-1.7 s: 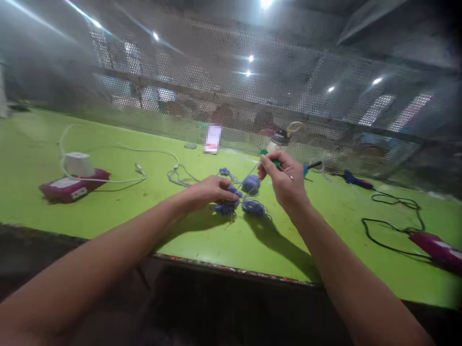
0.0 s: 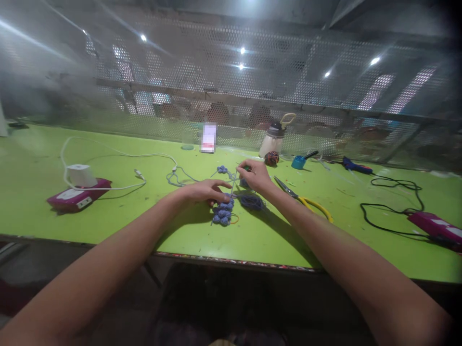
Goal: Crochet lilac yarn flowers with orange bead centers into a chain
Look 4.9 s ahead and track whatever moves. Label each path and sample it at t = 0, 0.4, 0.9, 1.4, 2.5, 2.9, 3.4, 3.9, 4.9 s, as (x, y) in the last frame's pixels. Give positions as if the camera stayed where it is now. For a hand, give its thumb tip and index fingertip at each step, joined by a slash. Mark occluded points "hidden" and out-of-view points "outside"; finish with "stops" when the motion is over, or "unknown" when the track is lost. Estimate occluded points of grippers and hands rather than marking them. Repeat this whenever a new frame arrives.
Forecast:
green-handled crochet hook: (246, 168) (246, 164) (246, 159) hidden (243, 199) (239, 201) (242, 206) (244, 201) (246, 198)
left hand: (232, 200)/(234, 189) (226, 213)/(226, 208) (222, 223)/(227, 207) (216, 223)/(225, 217) (221, 210)/(217, 207) (219, 204)/(225, 211) (217, 208)/(217, 209) (224, 229)/(219, 219) (213, 207)/(212, 209)

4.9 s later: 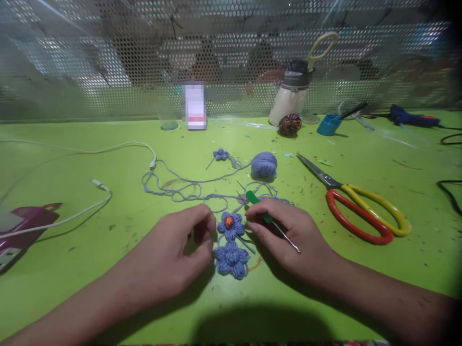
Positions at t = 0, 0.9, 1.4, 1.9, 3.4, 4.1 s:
green-handled crochet hook: (266, 216) (265, 222) (253, 239) (252, 246) (268, 228) (266, 230)
lilac crochet flower with orange bead: (230, 225) (227, 221) stops
plain lilac crochet flower: (232, 259) (232, 259) (227, 252) stops
left hand: (212, 240)/(211, 244) (220, 222)/(213, 228) (216, 222)/(212, 227) (215, 220)/(212, 226) (212, 217)/(211, 226) (213, 216)/(213, 220)
right hand: (253, 224)/(247, 224) (253, 227)/(245, 229) (248, 261)/(228, 251) (246, 260)/(231, 259) (256, 233)/(246, 233) (254, 234)/(244, 235)

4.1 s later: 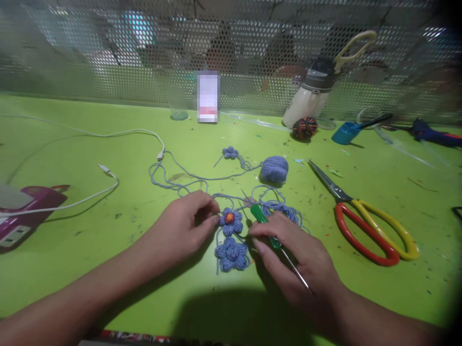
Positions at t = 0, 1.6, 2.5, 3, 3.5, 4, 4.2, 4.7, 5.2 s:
green-handled crochet hook: (274, 239) (269, 233) (277, 238) (282, 241) (279, 234) (261, 278) (255, 276) (269, 296) (294, 222)
lilac crochet flower with orange bead: (230, 221) (236, 211) (161, 151) (172, 152) (236, 197) (176, 147) (162, 144) (134, 142) (188, 160)
plain lilac crochet flower: (232, 255) (238, 247) (240, 267) (241, 280) (241, 280) (232, 278) (235, 271) (235, 280) (242, 279)
left hand: (219, 216)/(218, 220) (231, 216)/(218, 221) (161, 155)/(148, 163) (170, 162)/(157, 166) (232, 202)/(218, 207) (175, 152)/(165, 157) (161, 150)/(151, 153) (144, 147)/(136, 142) (186, 169)/(174, 167)
right hand: (260, 241)/(250, 241) (247, 239)/(251, 239) unknown

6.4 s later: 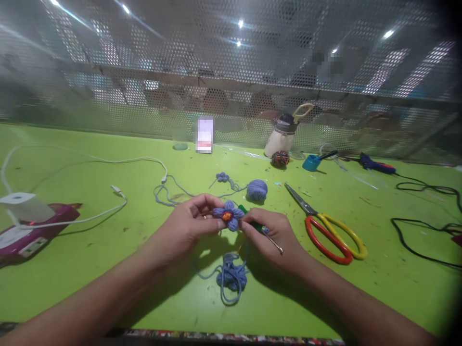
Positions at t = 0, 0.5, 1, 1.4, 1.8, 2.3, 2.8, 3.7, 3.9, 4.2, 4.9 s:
green-handled crochet hook: (258, 226) (262, 211) (262, 234) (264, 233) (261, 234) (262, 234) (267, 224) (268, 216) (272, 216) (255, 225) (263, 219)
lilac crochet flower with orange bead: (229, 215) (222, 210) (213, 203) (216, 203) (217, 204) (216, 203) (221, 206) (214, 200) (220, 202) (226, 210) (218, 211)
left hand: (230, 223)/(223, 210) (224, 213)/(215, 211) (215, 203)/(209, 205) (215, 204)/(212, 204) (216, 207)/(214, 205) (215, 203)/(210, 202) (221, 208)/(212, 204) (217, 204)/(210, 190) (223, 208)/(217, 186) (231, 215)/(219, 203) (227, 214)/(221, 205)
right hand: (243, 223)/(241, 234) (249, 212)/(247, 215) (254, 237)/(240, 237) (257, 237)/(240, 234) (260, 240)/(242, 234) (259, 244)/(239, 235) (265, 231)/(251, 222) (275, 214)/(260, 215) (262, 218)/(249, 218) (242, 223)/(237, 229) (248, 221)/(244, 222)

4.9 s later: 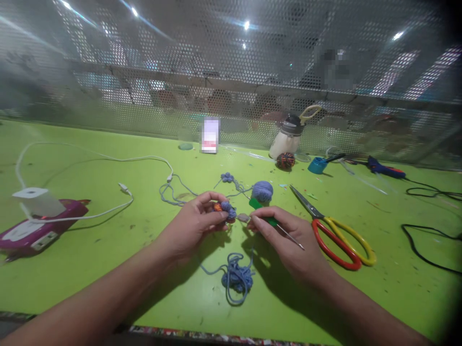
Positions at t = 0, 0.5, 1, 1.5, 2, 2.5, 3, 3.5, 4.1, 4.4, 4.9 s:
green-handled crochet hook: (271, 220) (260, 224) (262, 229) (259, 228) (260, 229) (261, 229) (262, 228) (260, 230) (262, 230) (269, 220) (293, 234)
lilac crochet flower with orange bead: (224, 210) (235, 220) (235, 229) (234, 233) (234, 231) (235, 232) (236, 232) (234, 235) (236, 235) (235, 233) (232, 226)
left hand: (234, 214)/(228, 205) (243, 223)/(233, 219) (242, 226)/(247, 219) (235, 231)/(233, 233) (234, 231)/(232, 230) (238, 230)/(238, 233) (244, 228)/(237, 231) (235, 232)/(230, 236) (241, 233)/(239, 235) (240, 231)/(235, 233) (239, 229)/(232, 228)
right hand: (255, 222)/(250, 223) (244, 228)/(239, 225) (248, 230)/(242, 232) (249, 232)/(243, 234) (248, 232)/(244, 235) (249, 233)/(244, 234) (250, 230)/(246, 233) (247, 233)/(244, 237) (250, 234)/(245, 238) (261, 224)/(248, 214) (275, 228)/(274, 234)

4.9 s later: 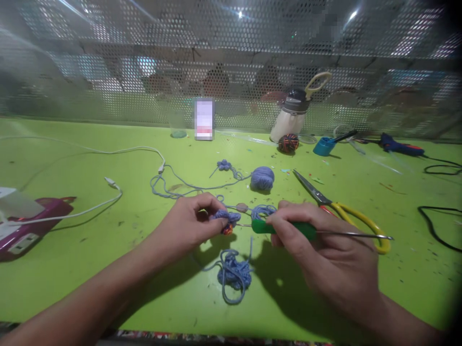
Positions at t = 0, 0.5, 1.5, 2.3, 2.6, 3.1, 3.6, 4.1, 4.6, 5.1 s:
green-handled crochet hook: (297, 230) (298, 231) (291, 249) (283, 254) (278, 255) (294, 242) (292, 250) (296, 252) (296, 249) (283, 252)
left hand: (234, 223)/(227, 221) (235, 222)/(229, 224) (233, 224)/(230, 227) (237, 222)/(235, 217) (235, 218)/(232, 222) (235, 221)/(229, 221) (235, 223)/(230, 223) (234, 221)/(230, 222) (236, 222)/(231, 224) (239, 221)/(233, 217)
right hand: (276, 223)/(274, 230) (275, 225)/(266, 224) (273, 241)/(265, 254) (260, 247)/(254, 253) (263, 253)/(249, 250) (273, 244)/(256, 239) (273, 248)/(253, 245) (275, 246)/(256, 242) (276, 243)/(257, 238) (267, 249)/(251, 247)

